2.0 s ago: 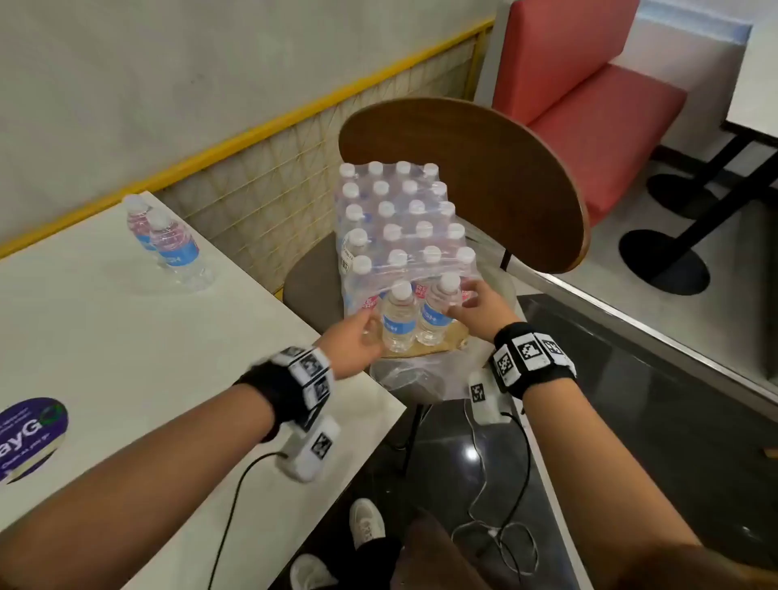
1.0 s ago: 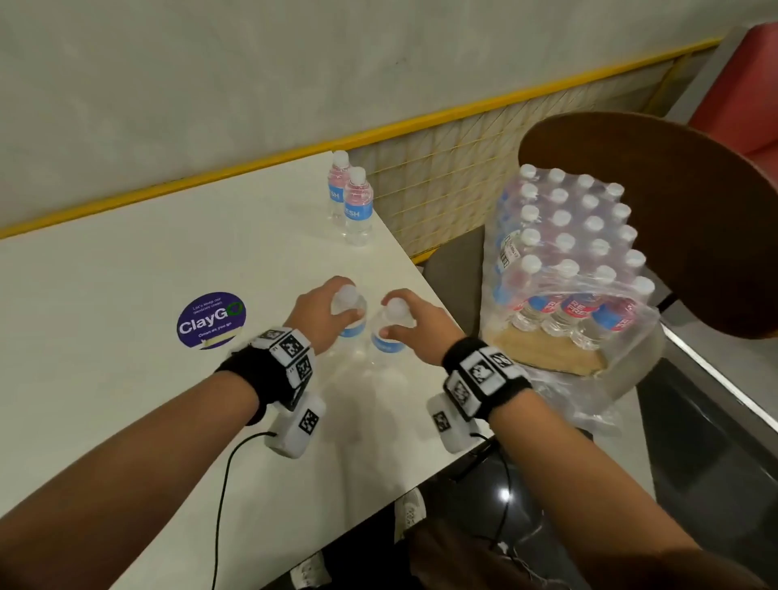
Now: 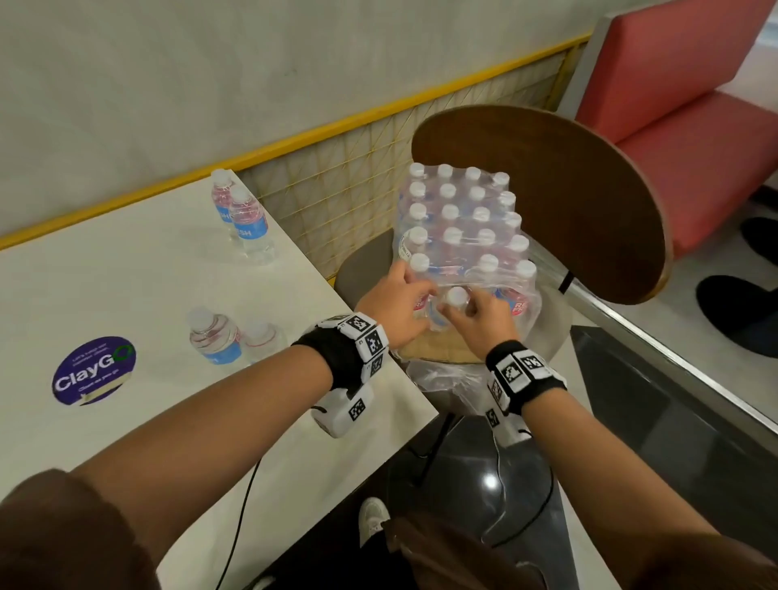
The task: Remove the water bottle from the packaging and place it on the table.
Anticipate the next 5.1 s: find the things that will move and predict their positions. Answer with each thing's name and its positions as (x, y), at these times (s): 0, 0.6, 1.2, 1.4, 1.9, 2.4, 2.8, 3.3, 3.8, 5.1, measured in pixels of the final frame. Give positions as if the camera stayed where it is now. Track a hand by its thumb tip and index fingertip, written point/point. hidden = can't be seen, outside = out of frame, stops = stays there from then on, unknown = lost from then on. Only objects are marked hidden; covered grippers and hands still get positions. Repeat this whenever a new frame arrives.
small clear water bottle: (452, 310) (342, 356) (286, 360) (283, 327) stops
small clear water bottle: (418, 279) (419, 285) (416, 347) (345, 377) hidden hidden hidden hidden (184, 356) (184, 356)
small clear water bottle: hidden hidden hidden hidden hidden (459, 280) (434, 317) (357, 373) (252, 405) hidden
small clear water bottle: hidden hidden hidden hidden (521, 289) (521, 289) (517, 286) (500, 299) (350, 371) hidden
left hand: (431, 320)/(436, 291) (362, 365)/(350, 333) (282, 361)/(306, 323) (324, 310)/(336, 282) (413, 316)/(433, 289) (440, 325)/(432, 270) (451, 311)/(435, 302) (375, 380)/(380, 357) (276, 405)/(286, 377) (418, 313)/(419, 262)
right hand: (442, 301)/(455, 306) (426, 295)/(431, 297) (416, 363)/(408, 321) (346, 401)/(332, 356) (466, 312)/(476, 301) (443, 288)/(455, 282) (473, 319)/(493, 305) (483, 303)/(506, 300) (352, 395)/(354, 353) (430, 268)/(429, 274)

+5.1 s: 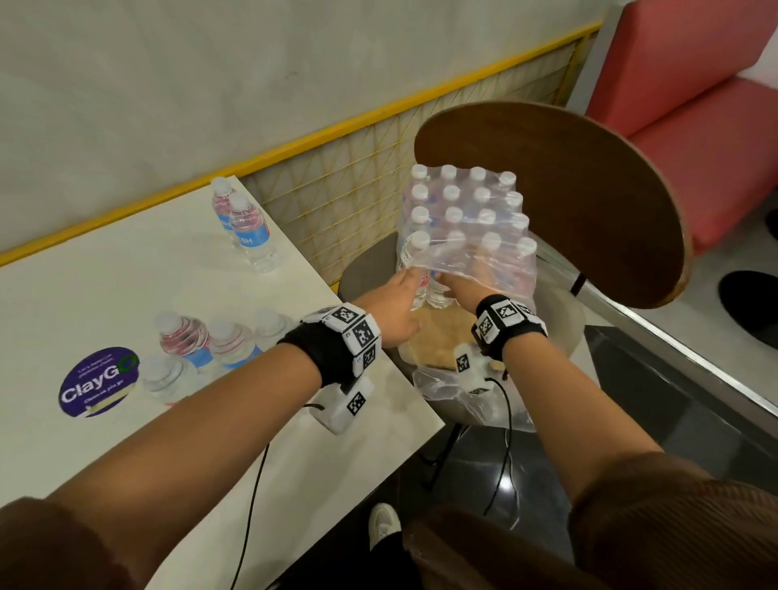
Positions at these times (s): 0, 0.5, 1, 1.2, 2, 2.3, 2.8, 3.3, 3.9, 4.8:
small clear water bottle: (451, 262) (443, 304) (416, 351) (383, 355) (295, 353) (289, 351) (279, 340) (268, 329) stops
small clear water bottle: (489, 260) (489, 260) (477, 267) (466, 288) (318, 394) (286, 392) hidden hidden hidden hidden
small clear water bottle: (417, 259) (417, 259) (417, 259) (417, 259) (417, 259) (417, 259) (417, 259) (420, 268) (433, 314) (358, 350)
small clear water bottle: (523, 268) (523, 268) (523, 268) (523, 268) (523, 268) (523, 268) (523, 268) (523, 268) (523, 268) (422, 360)
left hand: (420, 322)/(420, 269) (448, 337)/(441, 279) (421, 367)/(422, 334) (381, 366)/(396, 331) (302, 352)/(311, 319) (282, 351)/(306, 327) (376, 336)/(394, 323) (420, 327)/(420, 271) (444, 333)/(435, 296) (367, 352)/(371, 321)
right hand: (433, 275)/(433, 279) (438, 301)/(441, 287) (472, 281)/(488, 267) (462, 291)/(467, 284) (300, 413)/(330, 331) (271, 431)/(311, 336) (420, 376)/(411, 372) (409, 272)/(414, 271) (449, 317)/(454, 305) (415, 387)/(419, 349)

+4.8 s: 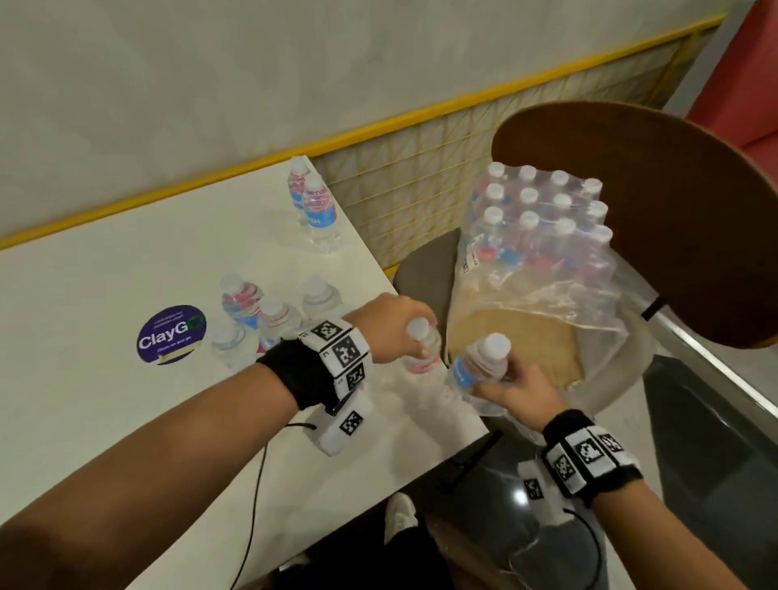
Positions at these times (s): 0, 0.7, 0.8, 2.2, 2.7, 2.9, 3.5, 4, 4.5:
small clear water bottle: (421, 346) (334, 338) stops
small clear water bottle: (478, 365) (390, 373) (380, 376) hidden hidden hidden hidden hidden (330, 383)
small clear water bottle: hidden hidden hidden (520, 240) (513, 276) (497, 314) (467, 339) (438, 336) (373, 346)
small clear water bottle: hidden hidden hidden (561, 246) (561, 246) (561, 246) (531, 262) (487, 351) (405, 376)
left hand: (427, 349)/(433, 318) (256, 260)/(237, 234) (250, 280)/(225, 258) (472, 311)/(476, 260) (490, 329)/(500, 279) (503, 330)/(506, 287) (484, 332)/(469, 305) (441, 318)/(444, 303) (358, 334)/(372, 290)
right hand: (468, 391)/(476, 353) (368, 413)/(383, 332) (355, 418)/(367, 337) (486, 286)/(502, 272) (512, 292)/(507, 294) (500, 309)/(500, 297) (515, 298)/(528, 271) (478, 353)/(479, 327) (396, 386)/(419, 345)

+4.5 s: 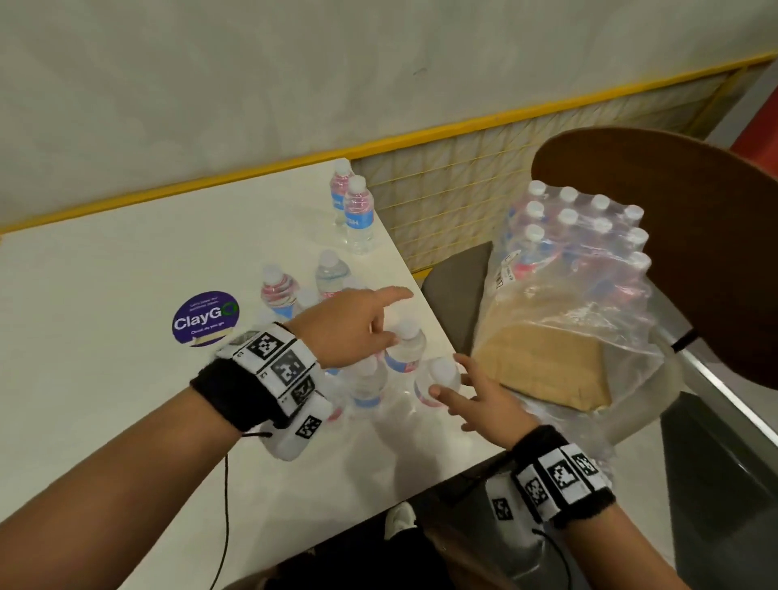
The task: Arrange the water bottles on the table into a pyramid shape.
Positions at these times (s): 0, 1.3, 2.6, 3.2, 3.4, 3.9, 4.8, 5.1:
small clear water bottle: (266, 331) (266, 331) (266, 331) (266, 331) (266, 331) (266, 331) (36, 348) (0, 330)
small clear water bottle: hidden (188, 388) (56, 270) stops
small clear water bottle: (313, 346) (313, 346) (313, 346) (313, 346) (313, 346) (246, 345) (96, 342) (66, 328)
small clear water bottle: hidden (192, 412) (37, 362) (20, 356) (16, 337) outside stops
small clear water bottle: (366, 381) (296, 388) (144, 339) (124, 334) (101, 323) (59, 293) stops
left hand: (397, 336)/(413, 294) (225, 408)/(225, 360) (134, 386)/(68, 357) (133, 371)/(98, 367) (114, 358)/(83, 352) (237, 362)/(208, 320) (107, 353)/(56, 340) (83, 337)/(39, 335)
right hand: (428, 391)/(449, 353) (250, 437)/(315, 379) (162, 387)/(189, 348) (117, 355)/(154, 322) (101, 345)/(138, 313) (219, 317)/(218, 295) (106, 367)/(132, 324) (87, 354)/(115, 314)

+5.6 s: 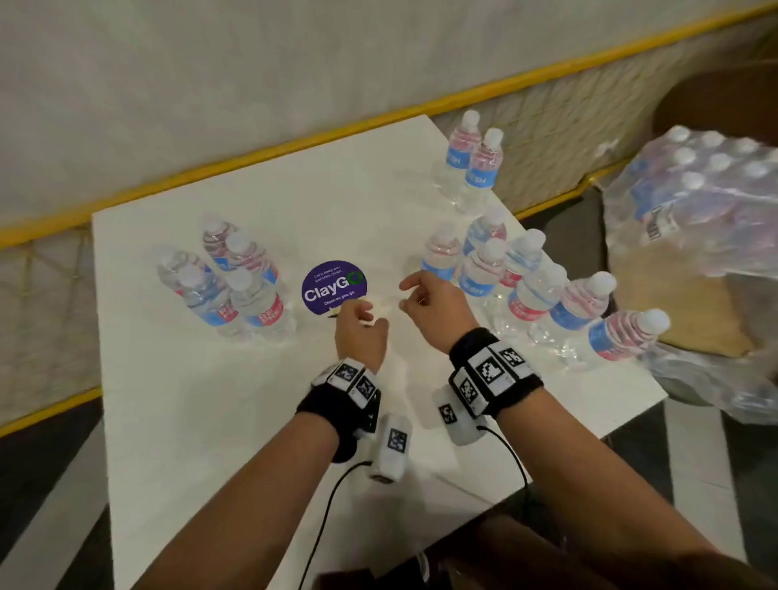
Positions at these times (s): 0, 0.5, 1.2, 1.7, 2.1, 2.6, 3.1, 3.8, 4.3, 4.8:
small clear water bottle: (440, 255) (440, 266) (269, 351) (262, 358) (215, 353) (199, 339) stops
small clear water bottle: (481, 271) (480, 271) (301, 314) (290, 312) (264, 327) (247, 317) stops
small clear water bottle: (520, 259) (520, 259) (520, 259) (520, 259) (520, 259) (520, 259) (528, 253) (352, 347) (300, 344) (296, 342)
small clear water bottle: (534, 296) (534, 296) (534, 296) (534, 296) (534, 296) (533, 296) (533, 296) (427, 313) (292, 293) (275, 286)
left hand: (383, 321)/(371, 308) (443, 261)/(442, 234) (285, 339)/(255, 316) (290, 376)/(256, 352) (250, 370)/(214, 358) (377, 361)/(372, 360) (538, 257)/(548, 225) (354, 339)/(350, 317) (318, 355)/(286, 316) (286, 363)/(282, 302)
right hand: (403, 302)/(401, 289) (473, 264)/(488, 235) (311, 305)/(306, 285) (310, 316)/(310, 310) (282, 322)/(280, 326) (475, 271)/(467, 266) (534, 291)/(542, 268) (420, 300)/(429, 281) (272, 290)/(296, 274) (315, 314)/(331, 283)

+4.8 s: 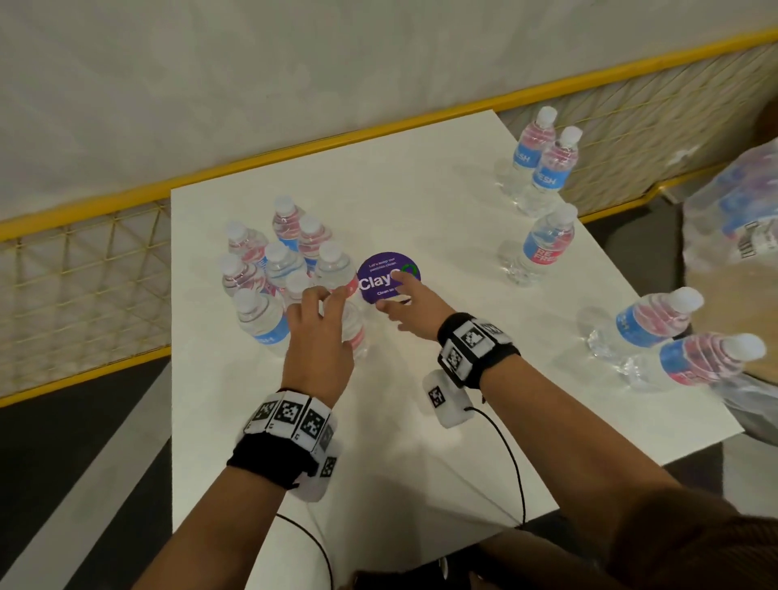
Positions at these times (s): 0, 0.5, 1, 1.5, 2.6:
small clear water bottle: (547, 241) (547, 241) (513, 290) (380, 376) (286, 316)
small clear water bottle: (351, 328) (344, 321) (337, 313) (330, 306) (330, 306)
small clear water bottle: (661, 316) (661, 316) (630, 324) (452, 343) (334, 344)
left hand: (343, 347)/(345, 288) (537, 251)/(549, 204) (532, 273)/(526, 260) (397, 366)/(380, 348) (310, 347)/(229, 294)
right hand: (373, 303)/(390, 273) (638, 274)/(653, 248) (639, 304)/(629, 295) (441, 331)/(437, 299) (319, 383)/(349, 317)

